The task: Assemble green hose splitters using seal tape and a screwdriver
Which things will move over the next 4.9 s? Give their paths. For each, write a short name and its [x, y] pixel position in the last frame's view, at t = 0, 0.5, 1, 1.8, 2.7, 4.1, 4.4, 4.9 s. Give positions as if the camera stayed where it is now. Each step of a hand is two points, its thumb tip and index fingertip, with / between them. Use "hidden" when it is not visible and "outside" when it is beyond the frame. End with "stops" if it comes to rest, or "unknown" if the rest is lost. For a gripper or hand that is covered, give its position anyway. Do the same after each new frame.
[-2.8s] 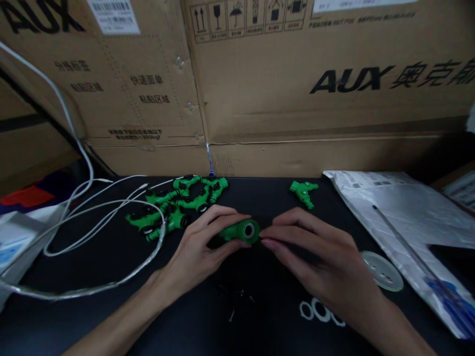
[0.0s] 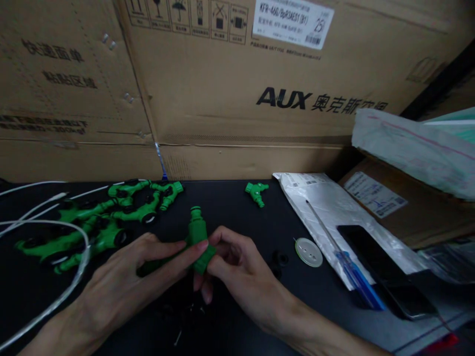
green Y-shaped hose splitter: [199, 244] [199, 244] [200, 245] [180, 242] [188, 252] [200, 238] [185, 236] [180, 251]
round pin badge with green rim: [309, 252] [309, 252] [309, 252] [309, 252] [309, 252] [314, 254] [301, 229] [221, 230]
white ring washer: hidden hidden hidden [191, 236] hidden [197, 234] [190, 232] [196, 245]
left hand: [178, 261]/[196, 251] [176, 263]/[197, 253] [181, 262]/[197, 251] [196, 251]/[197, 231] [192, 257]/[205, 235] [200, 249]/[201, 231] [197, 248]/[196, 223] [201, 256]/[200, 233]
right hand: [193, 260]/[203, 262] [192, 258]/[207, 263] [191, 262]/[206, 265] [200, 241]/[203, 258] [207, 256]/[197, 263] [302, 251]/[309, 245] [292, 232]/[292, 229] [211, 237]/[218, 257]

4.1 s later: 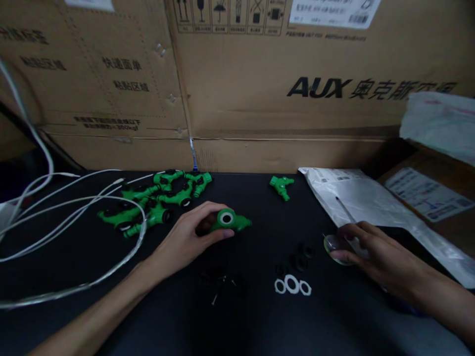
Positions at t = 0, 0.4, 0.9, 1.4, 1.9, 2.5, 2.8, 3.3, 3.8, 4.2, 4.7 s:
green Y-shaped hose splitter: [229, 222] [216, 218] [214, 229] [215, 235] [216, 237] stops
round pin badge with green rim: [341, 249] [330, 221] [257, 214] [260, 221] [262, 223] [264, 231] [263, 229] [261, 235] [257, 235] [258, 230] [255, 233]
white ring washer: [226, 218] [221, 215] [227, 226] [229, 230] [229, 234] stops
left hand: [229, 231]/[230, 216] [227, 229]/[226, 208] [231, 236]/[231, 215] [236, 242]/[233, 221] [237, 250]/[225, 224] [228, 241]/[235, 220] [226, 239]/[234, 219] [227, 238]/[233, 224] [230, 245]/[237, 226] [231, 245]/[235, 227] [230, 245]/[229, 230]
right hand: [327, 246]/[335, 241] [319, 223]/[318, 222] [242, 218]/[249, 236] [240, 229]/[240, 234] [244, 232]/[246, 243] [243, 242]/[250, 249] [243, 244]/[244, 247] [246, 246]/[250, 257] [241, 246]/[249, 260] [243, 240]/[251, 258] [242, 241]/[250, 260]

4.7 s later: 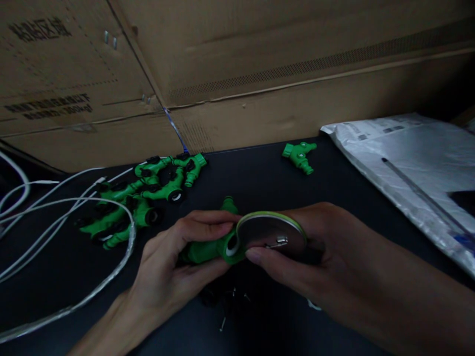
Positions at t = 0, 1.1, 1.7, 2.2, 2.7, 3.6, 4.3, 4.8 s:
green Y-shaped hose splitter: [215, 248] [220, 236] [215, 233] [212, 229] [207, 224] [205, 234] [212, 229] [204, 215]
round pin badge with green rim: [272, 236] [274, 225] [277, 232] [271, 243] [267, 224] [270, 228] [269, 228] [268, 218]
white ring washer: [232, 244] [235, 238] [227, 241] [230, 243] [224, 234] [221, 241] [232, 234] [230, 226]
left hand: [236, 254]/[229, 237] [232, 256]/[230, 227] [220, 240]/[219, 225] [225, 242]/[221, 234] [212, 234]/[207, 229] [213, 237]/[204, 240] [218, 234]/[215, 234] [218, 227]/[227, 216]
right hand: [252, 253]/[268, 284] [254, 242]/[275, 272] [251, 248]/[270, 276] [250, 252]/[268, 276] [238, 236]/[261, 271] [235, 246]/[264, 279] [237, 244]/[263, 273] [241, 231]/[263, 256]

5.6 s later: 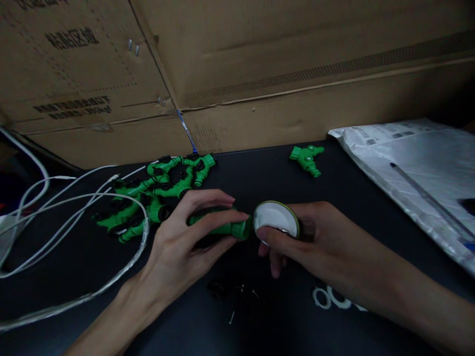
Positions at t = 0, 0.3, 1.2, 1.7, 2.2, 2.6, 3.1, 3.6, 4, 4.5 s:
green Y-shaped hose splitter: [224, 226] [226, 232] [230, 238] [224, 235] [225, 236] [231, 233] [232, 222] [223, 236] [215, 238] hidden
round pin badge with green rim: [276, 222] [277, 223] [280, 227] [277, 227] [277, 229] [281, 230] [279, 229] [277, 228] [276, 231] [273, 222]
left hand: [232, 229]/[241, 215] [231, 233]/[244, 213] [235, 235]/[248, 223] [233, 230]/[237, 224] [234, 229]/[237, 229] [235, 229]/[242, 234] [232, 235]/[242, 234] [232, 231]/[238, 221] [224, 238]/[228, 221] unknown
right hand: [256, 228]/[260, 253] [259, 232]/[269, 257] [258, 236]/[277, 269] [260, 234]/[276, 268] [256, 235]/[275, 274] [258, 244]/[281, 279] [257, 246]/[282, 284] [252, 238]/[277, 278] [251, 244]/[279, 284] [246, 234]/[267, 266]

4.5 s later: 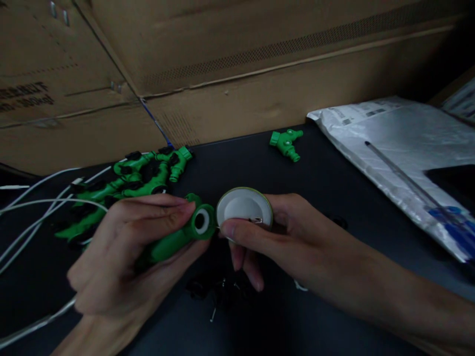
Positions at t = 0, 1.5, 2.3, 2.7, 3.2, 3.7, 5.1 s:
green Y-shaped hose splitter: hidden [162, 223] [210, 197] [214, 203] [226, 177] [253, 183] [251, 196]
round pin badge with green rim: [244, 213] [240, 210] [256, 185] [253, 193] [270, 162] [296, 151] [317, 132]
white ring washer: hidden [186, 210] [207, 206] [210, 205] [213, 204] [290, 251] [299, 247]
right hand: [216, 229]/[236, 261] [219, 209]/[224, 250] [223, 192]/[220, 191] [225, 206]/[215, 192] [244, 175]/[242, 184] [274, 158]/[266, 164] [292, 140]/[285, 150]

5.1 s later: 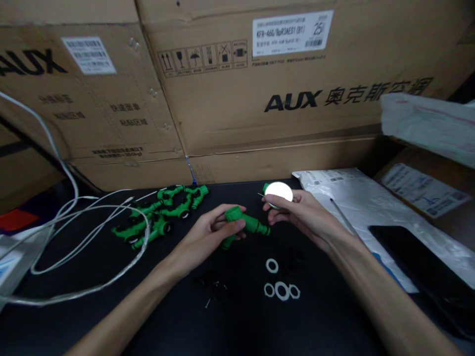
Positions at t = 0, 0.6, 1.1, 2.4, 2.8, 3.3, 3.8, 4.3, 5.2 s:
green Y-shaped hose splitter: [242, 223] [223, 232] [225, 239] [220, 229] [240, 228] [241, 234] [246, 238] [243, 231] [267, 198]
round pin badge with green rim: [278, 195] [251, 212] [263, 202] [247, 235] [261, 223] [262, 226] [265, 227] [267, 230] [294, 199]
left hand: [247, 220]/[247, 211] [236, 233]/[234, 222] [231, 220]/[237, 218] [215, 216]/[224, 213] [220, 229]/[227, 220] [216, 235]/[229, 223] [219, 240]/[234, 231] [228, 232]/[231, 223] [274, 282]/[285, 266]
right hand: [264, 198]/[264, 201] [242, 212]/[238, 215] [245, 207]/[255, 219] [231, 240]/[231, 244] [242, 230]/[243, 234] [241, 232]/[247, 241] [246, 238]/[249, 243] [249, 240]/[249, 238] [276, 202]/[277, 202]

